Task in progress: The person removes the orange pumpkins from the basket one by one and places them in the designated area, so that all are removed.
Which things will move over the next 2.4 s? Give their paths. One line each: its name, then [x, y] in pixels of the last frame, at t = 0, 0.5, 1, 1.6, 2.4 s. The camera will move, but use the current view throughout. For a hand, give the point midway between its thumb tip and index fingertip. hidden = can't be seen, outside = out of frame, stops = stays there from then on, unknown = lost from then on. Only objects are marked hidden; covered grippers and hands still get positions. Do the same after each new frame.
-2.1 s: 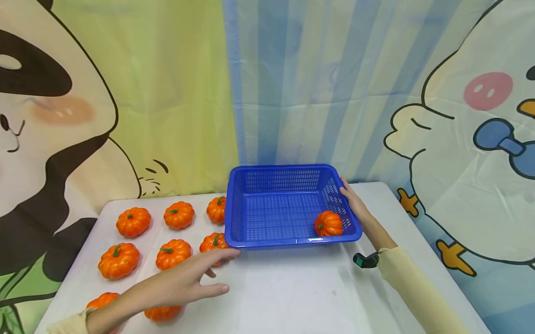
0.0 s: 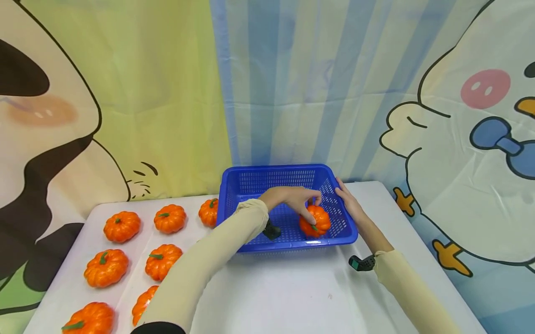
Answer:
orange pumpkin: [315, 221] [271, 205] [228, 229] [202, 246] [202, 291]
left hand: [314, 216] [264, 201] [226, 216] [200, 247] [203, 294]

